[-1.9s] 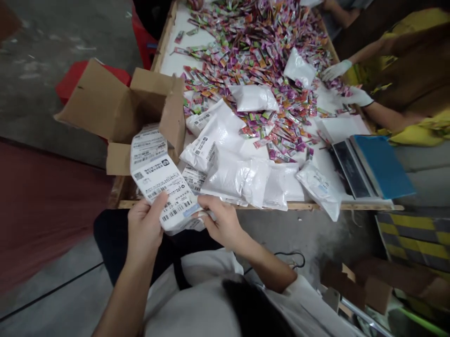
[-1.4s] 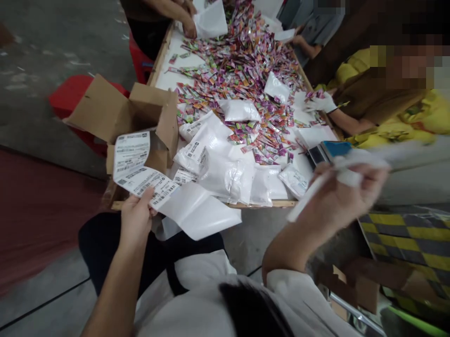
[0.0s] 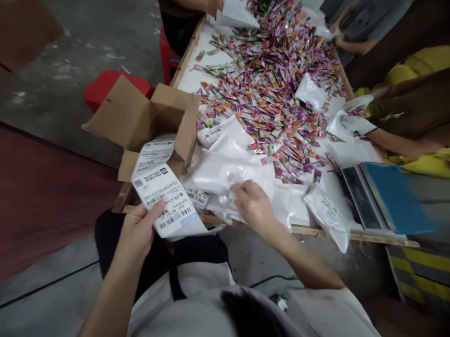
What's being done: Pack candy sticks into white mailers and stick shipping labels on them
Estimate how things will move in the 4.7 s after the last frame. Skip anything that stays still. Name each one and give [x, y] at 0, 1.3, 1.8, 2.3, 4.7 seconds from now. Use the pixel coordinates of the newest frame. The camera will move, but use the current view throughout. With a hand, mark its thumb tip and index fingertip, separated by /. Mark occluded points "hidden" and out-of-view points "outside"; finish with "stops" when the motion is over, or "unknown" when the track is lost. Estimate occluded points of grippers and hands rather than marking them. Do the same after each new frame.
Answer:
strip of shipping labels: [160, 190] [143, 203] [138, 181] [150, 179] [150, 179]
shipping label: [167, 203] [159, 206] [205, 191] [241, 179] [289, 186]
white mailer: [221, 173] [209, 181] [209, 181] [209, 181] [227, 178]
left hand: [170, 201]/[165, 198] [152, 203]/[156, 199] [146, 192]/[143, 198] [111, 194]/[93, 182] [215, 168]/[207, 166]
right hand: [249, 190]/[241, 184] [189, 231]/[180, 235] unknown

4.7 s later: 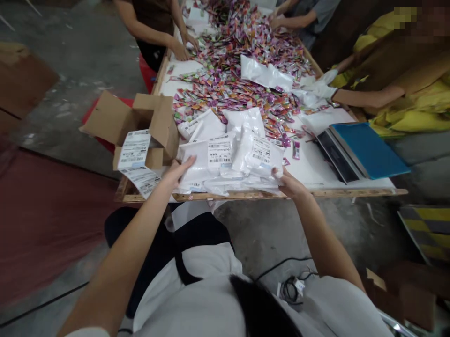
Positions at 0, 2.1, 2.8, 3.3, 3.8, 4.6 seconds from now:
white mailer: [199, 126] hidden hidden [206, 132] [206, 114] [93, 135]
right hand: [272, 169]/[266, 163] outside outside [192, 117]/[192, 112] [218, 112]/[215, 106] [104, 94]/[90, 107]

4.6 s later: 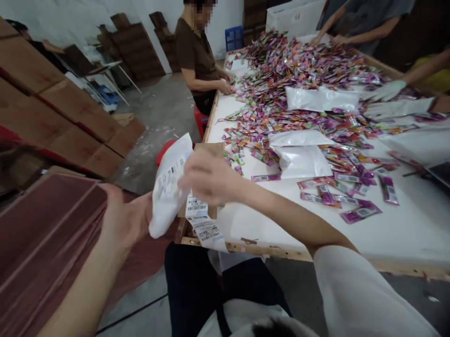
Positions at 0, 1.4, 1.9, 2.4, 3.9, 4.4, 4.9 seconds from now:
white mailer: [304, 162] [300, 161] [285, 172] [257, 195] [255, 196] [252, 193] [249, 190]
white mailer: [302, 139] [302, 139] [302, 139] [299, 138] [304, 154] stops
white mailer: [304, 99] [304, 99] [304, 99] [304, 99] [279, 129] [272, 162] [272, 162]
white mailer: [340, 101] [340, 101] [340, 101] [340, 101] [340, 101] [337, 97] [332, 96]
right hand: [191, 178]/[181, 188] [311, 171]/[317, 154] [301, 176]/[291, 171] [305, 146]/[298, 139] [291, 124]/[290, 129] [321, 110]/[320, 110] [327, 106]/[325, 105]

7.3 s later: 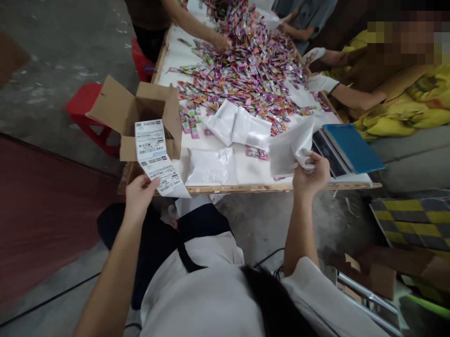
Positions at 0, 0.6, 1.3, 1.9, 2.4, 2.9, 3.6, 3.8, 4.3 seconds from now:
strip of shipping labels: [156, 159] [163, 178] [159, 172] [163, 169] [146, 165] [151, 165] [168, 177] [165, 174] [153, 166]
white mailer: [290, 150] [255, 167] stops
shipping label: [164, 176] [167, 195] [163, 182] [171, 170] [333, 158] [272, 165] stops
shipping label: hidden hidden hidden hidden [146, 166] [153, 165] [173, 195] [171, 191] [285, 180]
shipping label: hidden hidden hidden hidden hidden hidden [159, 151] [155, 149] [148, 154]
left hand: [159, 179]/[155, 177] [162, 196]/[161, 197] [174, 184]/[169, 179] [177, 177]/[169, 174] [168, 178]/[157, 173] [174, 177]/[165, 170] [172, 183]/[170, 184] [173, 181]/[167, 181] [167, 181]/[162, 185]
right hand: [290, 165]/[294, 155] [185, 182]/[187, 165] [194, 192]/[182, 196] [197, 187]/[187, 184] [328, 149]/[329, 145] [268, 161]/[277, 151] [197, 200]/[186, 206] [201, 204]/[190, 208] [294, 159]/[281, 142]

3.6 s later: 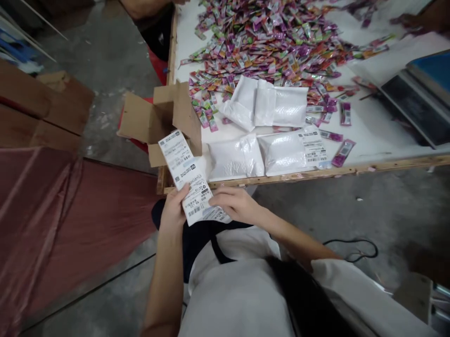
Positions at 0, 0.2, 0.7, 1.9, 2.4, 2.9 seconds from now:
strip of shipping labels: [187, 178] [184, 175] [177, 167] [183, 177] [186, 181] [144, 206]
shipping label: [195, 195] [193, 191] [330, 172] [245, 147] [244, 151] [244, 151]
shipping label: [176, 153] [172, 152] [170, 156] [195, 194] [197, 199] [161, 225]
shipping label: hidden hidden hidden [168, 151] [172, 155] [135, 175]
left hand: [191, 183]/[193, 183] [193, 181]/[190, 180] [191, 179]/[188, 183] [188, 184]/[186, 180] [192, 185]/[188, 183] [149, 214]/[147, 212]
right hand: [218, 199]/[207, 205] [222, 203]/[211, 208] [345, 140]/[318, 117] [232, 154]/[234, 138] [284, 106]/[274, 105] [277, 114]/[272, 112]

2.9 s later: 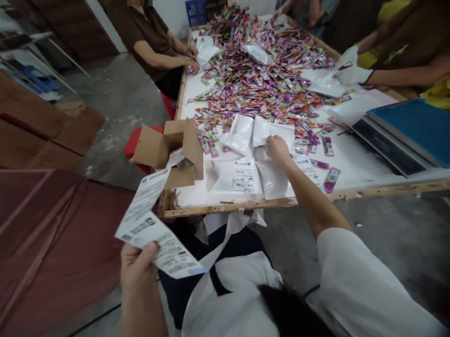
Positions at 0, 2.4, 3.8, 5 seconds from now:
strip of shipping labels: [151, 229] [178, 196] [179, 193] [182, 193]
white mailer: [239, 135] [239, 135] [247, 144] [235, 177]
white mailer: [273, 136] [273, 177] stops
shipping label: [165, 249] hidden hidden [260, 185]
shipping label: [146, 198] [185, 205] [186, 204] [192, 208]
left hand: [156, 237]/[152, 235] [192, 205]/[188, 203] stops

